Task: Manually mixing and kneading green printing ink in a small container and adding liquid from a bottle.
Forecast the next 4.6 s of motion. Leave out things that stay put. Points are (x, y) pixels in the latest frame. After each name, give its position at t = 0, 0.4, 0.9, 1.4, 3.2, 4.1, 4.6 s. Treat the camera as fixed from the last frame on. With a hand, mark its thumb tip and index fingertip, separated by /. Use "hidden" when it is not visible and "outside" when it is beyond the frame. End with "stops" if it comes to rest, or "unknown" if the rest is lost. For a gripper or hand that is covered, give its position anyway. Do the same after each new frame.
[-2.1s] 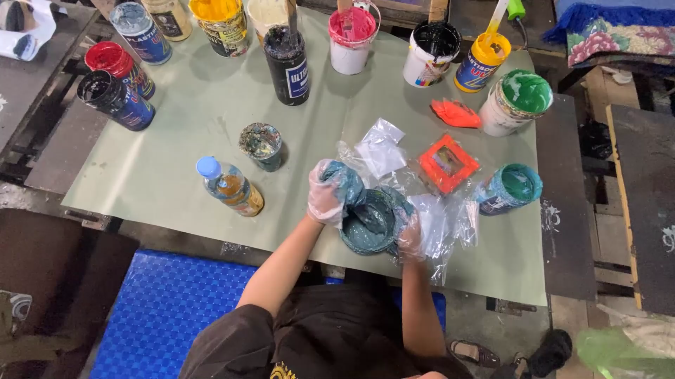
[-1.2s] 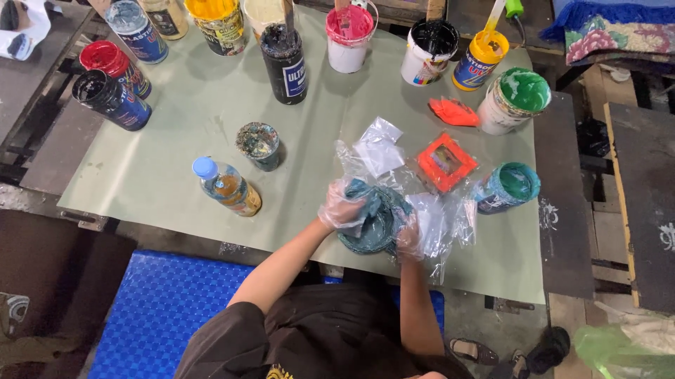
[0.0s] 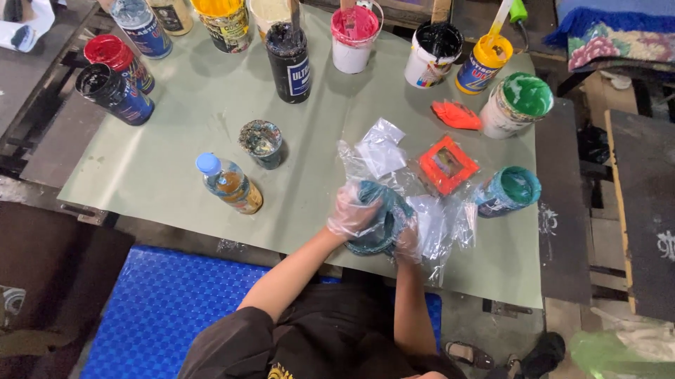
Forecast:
plastic bottle of amber liquid with blue cap: (231, 185) (231, 185) (231, 185) (231, 185) (348, 148) (447, 215) (456, 218)
ink-coated stirring stick: (379, 212) (374, 211) (364, 212) hidden hidden (351, 205) (347, 204)
left hand: (392, 203)/(378, 194) (389, 201)/(376, 193) (379, 203)/(366, 195) (384, 230)/(377, 221) (381, 252)/(374, 237) (362, 196)/(353, 191) (361, 194)/(347, 188)
right hand: (400, 222)/(405, 211) (393, 223)/(395, 210) (400, 223)/(404, 210) (392, 222)/(415, 174) (360, 151)/(348, 141) (431, 216)/(436, 192) (443, 216)/(432, 199)

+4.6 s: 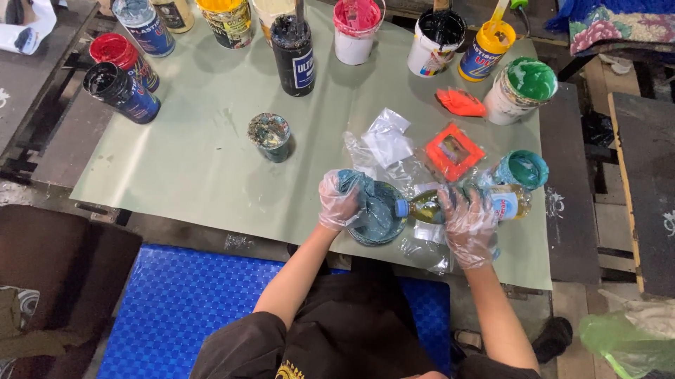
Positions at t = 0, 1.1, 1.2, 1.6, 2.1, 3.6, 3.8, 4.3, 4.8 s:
plastic bottle of amber liquid with blue cap: (464, 205) (497, 219) (498, 221) (505, 226) (488, 221) (534, 224) (541, 225) stops
round mixing tub of teal ink: (374, 215) (374, 215) (374, 215) (374, 215) (374, 215) (374, 215) (374, 215) (374, 215) (387, 222)
ink-coated stirring stick: (355, 197) (367, 202) (370, 199) (363, 204) (366, 211) (361, 211) (358, 213) (357, 213) (370, 216)
left hand: (368, 187)/(354, 182) (374, 193)/(364, 184) (383, 187)/(371, 185) (377, 196)/(366, 194) (369, 195)/(366, 199) (361, 200)/(363, 200) (356, 199)/(353, 196) (354, 200)/(352, 195) (372, 207)/(364, 198)
right hand: (451, 204)/(440, 188) (470, 209)/(512, 208) (475, 207)/(513, 211) (484, 208)/(512, 216) (471, 214)/(506, 205) (516, 211)/(571, 220) (520, 214)/(578, 220) (486, 236)/(520, 226) (388, 237)/(409, 224)

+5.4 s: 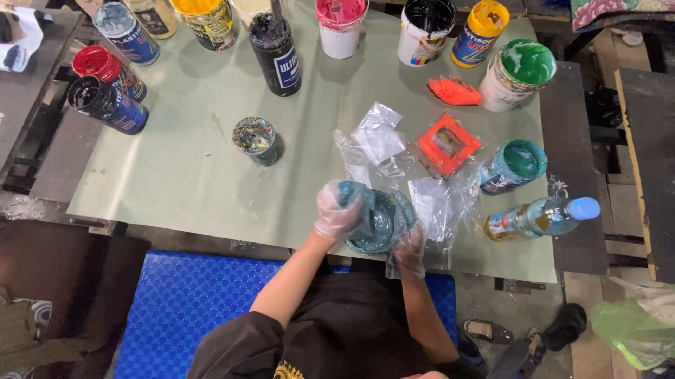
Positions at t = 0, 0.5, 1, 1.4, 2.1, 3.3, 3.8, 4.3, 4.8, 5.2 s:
ink-coated stirring stick: (362, 212) (361, 203) (381, 207) (373, 201) hidden (370, 193) (364, 196) (358, 200) (364, 198) (379, 194)
left hand: (375, 194)/(360, 190) (368, 179)/(363, 174) (391, 197)/(382, 192) (401, 192)/(393, 189) (402, 185)/(390, 188) (385, 182)/(375, 176) (405, 215)/(399, 201) (373, 196)/(366, 187) (378, 187)/(367, 176) (400, 187)/(390, 180)
right hand: (399, 227)/(399, 218) (415, 175)/(401, 180) (419, 190)/(408, 187) (406, 191)/(402, 190) (404, 198)/(403, 187) (407, 200)/(409, 179) (404, 200)/(409, 179) (398, 213)/(398, 191) (421, 186)/(407, 184) (426, 192)/(412, 187)

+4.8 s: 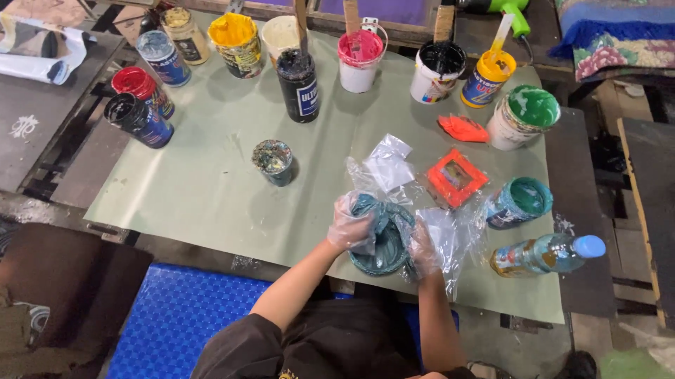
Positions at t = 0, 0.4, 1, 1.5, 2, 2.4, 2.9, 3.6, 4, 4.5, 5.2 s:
ink-coated stirring stick: (371, 224) (387, 221) (388, 228) (382, 226) hidden hidden hidden hidden (363, 231) (369, 220) hidden
left hand: (386, 214)/(376, 203) (408, 214)/(399, 208) (406, 226)/(394, 220) (396, 218)/(391, 211) (406, 229)/(392, 222) (392, 253)/(391, 238) (408, 247)/(396, 234) (402, 263)/(405, 253) (367, 221)/(364, 208) (374, 204)/(378, 192) (382, 231)/(375, 228)
right hand: (427, 216)/(413, 213) (432, 222)/(418, 217) (422, 224)/(413, 218) (423, 234)/(412, 229) (408, 231)/(403, 226) (424, 223)/(415, 228) (409, 241)/(406, 226) (401, 246)/(418, 225) (404, 249)/(419, 223) (400, 234)/(413, 215) (407, 250)/(409, 238)

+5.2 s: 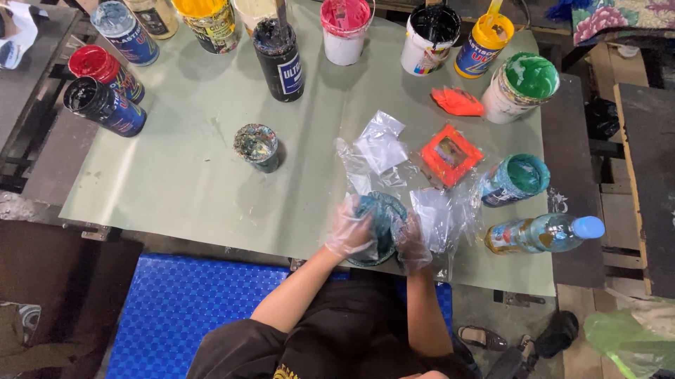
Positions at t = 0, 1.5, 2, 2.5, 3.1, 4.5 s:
left hand: (379, 213)/(371, 210) (397, 218)/(389, 205) (380, 202)/(373, 226) (388, 190)/(372, 190) (377, 205)/(372, 202) (361, 196)/(355, 193)
right hand: (403, 227)/(405, 215) (405, 208)/(393, 213) (404, 215)/(406, 199) (404, 222)/(408, 207) (407, 208)/(400, 194) (413, 210)/(398, 202)

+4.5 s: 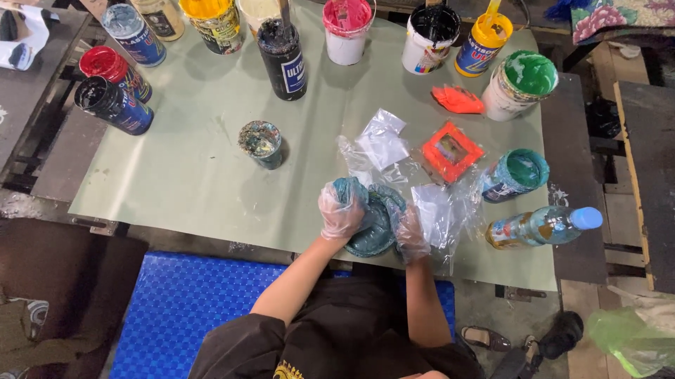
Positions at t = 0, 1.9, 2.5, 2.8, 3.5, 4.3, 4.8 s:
left hand: (361, 189)/(354, 187) (398, 198)/(396, 178) (349, 182)/(347, 179) (376, 250)/(376, 233) (374, 276)/(377, 250) (378, 215)/(374, 199) (384, 231)/(385, 214)
right hand: (413, 207)/(399, 199) (392, 192)/(390, 180) (400, 206)/(390, 185) (398, 194)/(389, 189) (403, 196)/(385, 194) (378, 224)/(388, 193) (390, 221)/(399, 203)

